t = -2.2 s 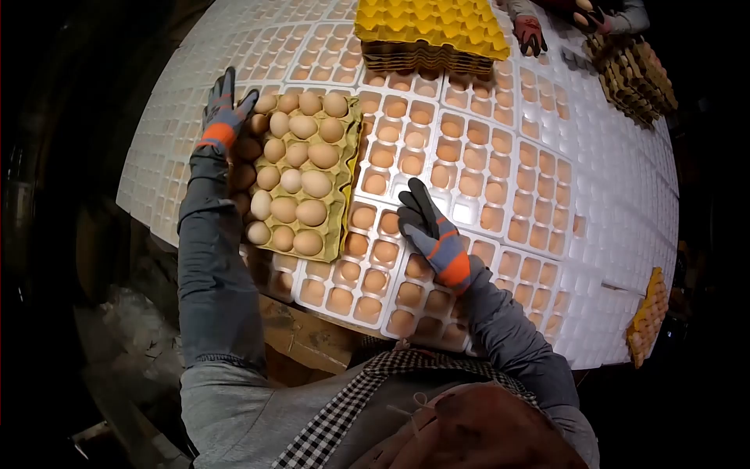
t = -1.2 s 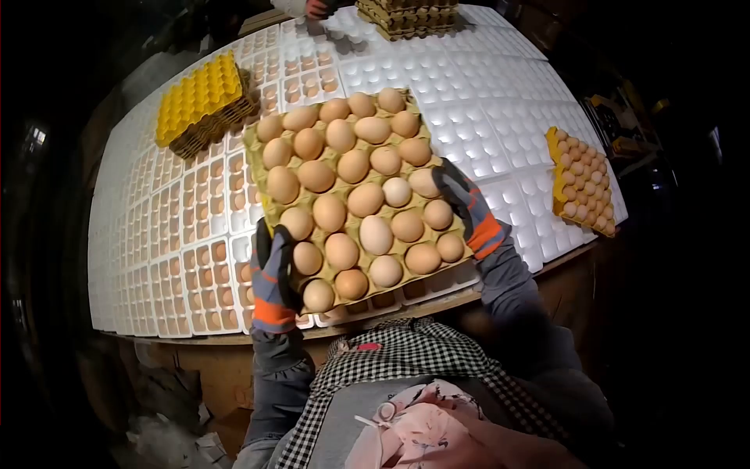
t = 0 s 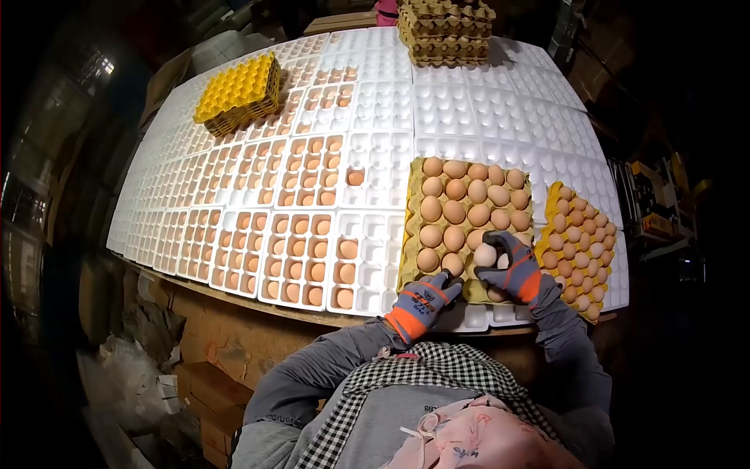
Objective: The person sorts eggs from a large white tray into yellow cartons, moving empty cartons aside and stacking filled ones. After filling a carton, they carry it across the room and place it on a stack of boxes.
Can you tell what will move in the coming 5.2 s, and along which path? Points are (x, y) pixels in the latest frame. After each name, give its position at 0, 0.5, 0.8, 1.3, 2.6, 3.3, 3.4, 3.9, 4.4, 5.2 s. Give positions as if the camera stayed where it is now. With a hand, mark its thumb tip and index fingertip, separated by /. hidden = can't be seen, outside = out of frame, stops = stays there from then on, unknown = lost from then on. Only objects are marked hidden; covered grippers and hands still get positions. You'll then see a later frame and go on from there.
handful of brown eggs: (438, 279) (437, 247) (327, 244) (207, 222) (221, 197) hidden hidden hidden hidden hidden
handful of brown eggs: (492, 256) (485, 229) (422, 203) (235, 179) hidden hidden hidden hidden hidden hidden
handful of brown eggs: hidden hidden hidden hidden (399, 191) (406, 235) (419, 233) (427, 215) (373, 193) (352, 141)
handful of brown eggs: hidden hidden hidden hidden (420, 172) (454, 211) (455, 212) (484, 205) (450, 180) (373, 178)
left hand: (445, 303)/(460, 284) (452, 266)/(460, 252) (305, 241)/(334, 231) (221, 225)/(207, 214) (229, 198)/(212, 197) (412, 265)/(423, 225) (425, 279)/(437, 247) (430, 249)/(440, 227) (408, 205)/(381, 179) (370, 141)/(367, 128)
right hand: (482, 272)/(487, 236) (480, 253)/(480, 225) (426, 198)/(417, 178) (234, 195)/(228, 181) (326, 239)/(305, 207) (454, 221)/(453, 193) (454, 225)/(450, 200) (483, 232)/(481, 197) (444, 180)/(433, 166) (355, 165)/(358, 146)

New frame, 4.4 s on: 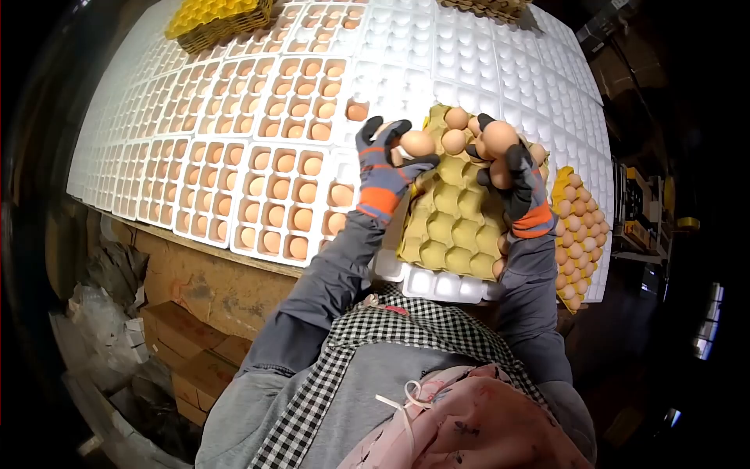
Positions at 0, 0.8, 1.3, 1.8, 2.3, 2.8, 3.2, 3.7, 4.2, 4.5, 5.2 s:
handful of brown eggs: (405, 145) (358, 69) hidden hidden hidden hidden hidden hidden hidden hidden hidden
handful of brown eggs: (497, 149) (381, 116) (381, 116) hidden hidden hidden hidden hidden hidden hidden hidden
handful of brown eggs: hidden hidden (451, 135) (451, 93) (423, 130) (375, 69) (388, 50) hidden hidden hidden hidden
handful of brown eggs: hidden hidden (550, 163) (542, 151) (498, 109) (416, 58) (416, 81) stops
handful of brown eggs: hidden hidden hidden hidden hidden hidden hidden hidden (527, 135) (524, 167) (505, 142)
handful of brown eggs: hidden hidden hidden hidden hidden hidden hidden (553, 160) (576, 195) (545, 193) (572, 166)
left hand: (433, 161)/(405, 125) (378, 72)/(376, 57) (456, 147)/(450, 120) (464, 117)/(471, 90) (432, 142)/(425, 116) (399, 76)/(390, 55) (403, 51)/(401, 40) (391, 112)/(398, 103) (533, 133)/(540, 126) (518, 176)/(541, 154) (507, 145)/(510, 133)
right hand: (499, 152)/(480, 127) (373, 100)/(377, 78) (554, 151)/(549, 135) (536, 153)/(543, 123) (506, 101)/(490, 88) (402, 46)/(403, 39) (504, 50)/(501, 39) (557, 157)/(559, 149) (583, 199)/(581, 178) (539, 209)/(541, 177) (585, 166)/(562, 143)

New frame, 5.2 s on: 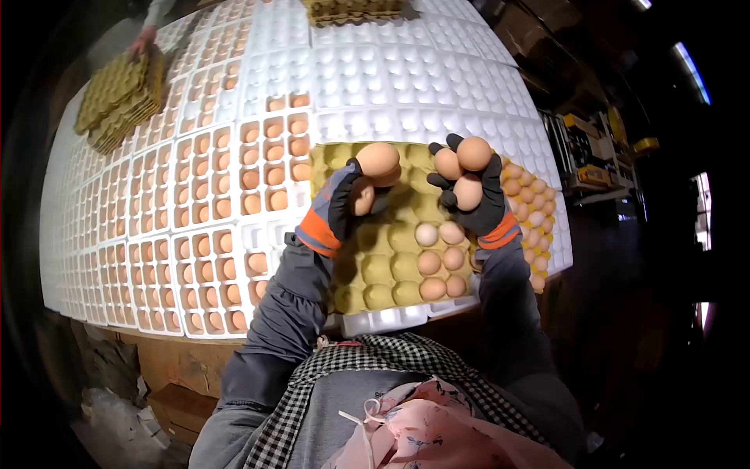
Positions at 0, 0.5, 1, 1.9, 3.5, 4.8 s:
handful of brown eggs: (374, 174) (235, 108) (244, 67) hidden hidden hidden
handful of brown eggs: (464, 168) (289, 78) (285, 80) hidden hidden hidden
handful of brown eggs: hidden hidden hidden (433, 256) hidden (423, 237)
handful of brown eggs: hidden hidden hidden (454, 271) hidden (466, 254)
left hand: (373, 179)/(381, 159) (251, 114)/(238, 97) (254, 59)/(249, 49) (205, 321)/(196, 303) (295, 376)/(288, 371) (429, 283)/(434, 250)
right hand: (476, 165)/(448, 144) (281, 71)/(286, 57) (277, 55)/(276, 47) (453, 234)/(460, 213) (242, 351)/(246, 346) (472, 271)/(465, 236)

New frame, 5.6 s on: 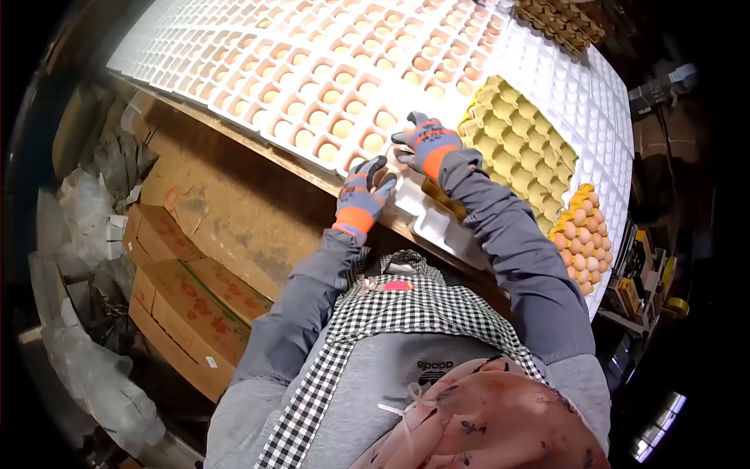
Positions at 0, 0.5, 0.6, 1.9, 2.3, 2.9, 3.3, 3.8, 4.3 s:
handful of brown eggs: (377, 178) (391, 94) hidden hidden hidden hidden hidden hidden hidden
handful of brown eggs: hidden hidden hidden hidden (462, 165) (466, 182) (483, 156) (460, 99) (499, 58)
handful of brown eggs: hidden hidden hidden hidden hidden (498, 182) (536, 164) (527, 95) (523, 88)
left hand: (389, 181)/(377, 158) (407, 100)/(408, 84) (398, 117)/(398, 97) (316, 85)/(318, 70) (407, 150)/(426, 125) (454, 184)/(469, 172) (473, 179)/(497, 164) (471, 119)/(463, 89) (505, 71)/(513, 60)
right hand: (402, 153)/(398, 128) (442, 108)/(449, 80) (502, 184)/(517, 143) outside (467, 212)/(477, 181) (492, 193)/(501, 169) (513, 181)/(528, 147) (517, 100)/(527, 89) (516, 83)/(520, 73)

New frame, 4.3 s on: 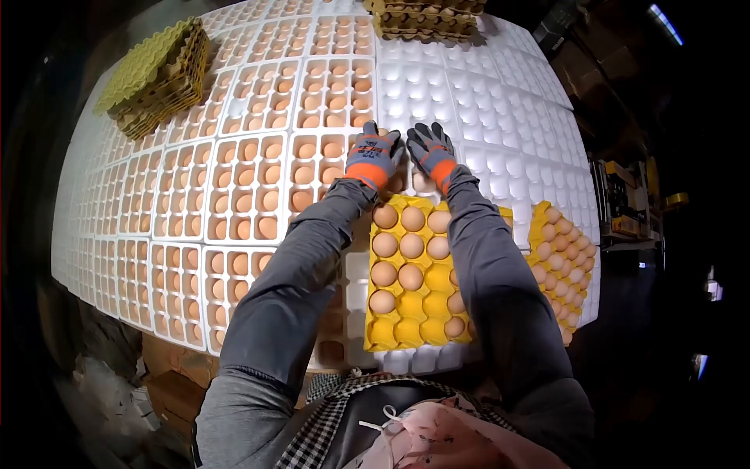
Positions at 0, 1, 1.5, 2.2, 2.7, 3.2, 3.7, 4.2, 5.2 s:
handful of brown eggs: hidden (409, 233) (418, 208) (405, 232) (418, 118) hidden hidden hidden hidden
handful of brown eggs: hidden (456, 226) (473, 218) (461, 181) (445, 90) hidden hidden hidden hidden
handful of brown eggs: hidden hidden hidden hidden hidden (472, 244) (450, 240) (480, 234) (225, 104)
handful of brown eggs: hidden hidden hidden hidden hidden (512, 221) (543, 237) (547, 242) (480, 167)
left hand: (394, 151)/(397, 129) (419, 263)/(423, 233) (419, 227)/(428, 207) (412, 255)/(418, 216) (430, 130)/(425, 109) (469, 135)/(462, 113) (472, 251)/(472, 230) (482, 255)/(494, 235) (242, 104)/(236, 88)
right hand: (414, 147)/(413, 129) (462, 230)/(458, 201) (469, 234)/(467, 205) (457, 183)/(462, 165) (434, 95)/(437, 83) (516, 202)/(514, 177) (533, 222)/(531, 208) (533, 250)/(531, 213) (473, 178)/(480, 157)

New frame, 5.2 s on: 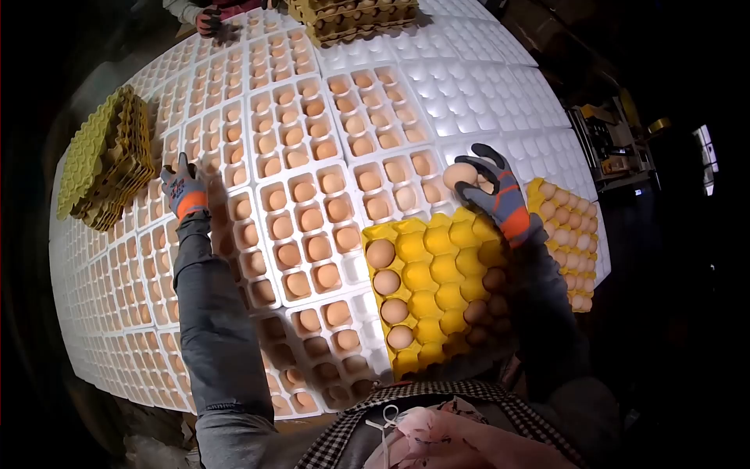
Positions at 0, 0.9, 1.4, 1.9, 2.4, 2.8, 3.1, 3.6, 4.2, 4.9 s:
bright yellow egg tray: (445, 291) (445, 291) (443, 282) (555, 261) (579, 249) stops
handful of brown eggs: (178, 174) (424, 67) hidden hidden hidden hidden hidden hidden hidden hidden
handful of brown eggs: (466, 178) (458, 108) (458, 108) hidden hidden hidden hidden hidden hidden hidden
handful of brown eggs: hidden hidden hidden hidden hidden (611, 269) (607, 263) (604, 224) (492, 372) hidden
handful of brown eggs: hidden hidden hidden (571, 308) (608, 283) (616, 282) (642, 278) (643, 276) (513, 342) hidden
left hand: (196, 168)/(184, 154) (441, 63)/(431, 50) (381, 285)/(363, 251) (557, 284)/(533, 244) (572, 292)/(585, 269) (615, 278)/(615, 258) (608, 271)/(614, 248) (611, 244)/(609, 225) (497, 366)/(493, 358) (561, 262)/(574, 234)
right hand: (461, 189)/(463, 162) (503, 125)/(504, 102) (511, 278)/(523, 246) (604, 255)/(610, 231) (599, 292)/(598, 280) (612, 284)/(615, 270) (635, 277)/(630, 253) (638, 272)/(636, 249) (513, 349)/(502, 332) (583, 274)/(578, 259)

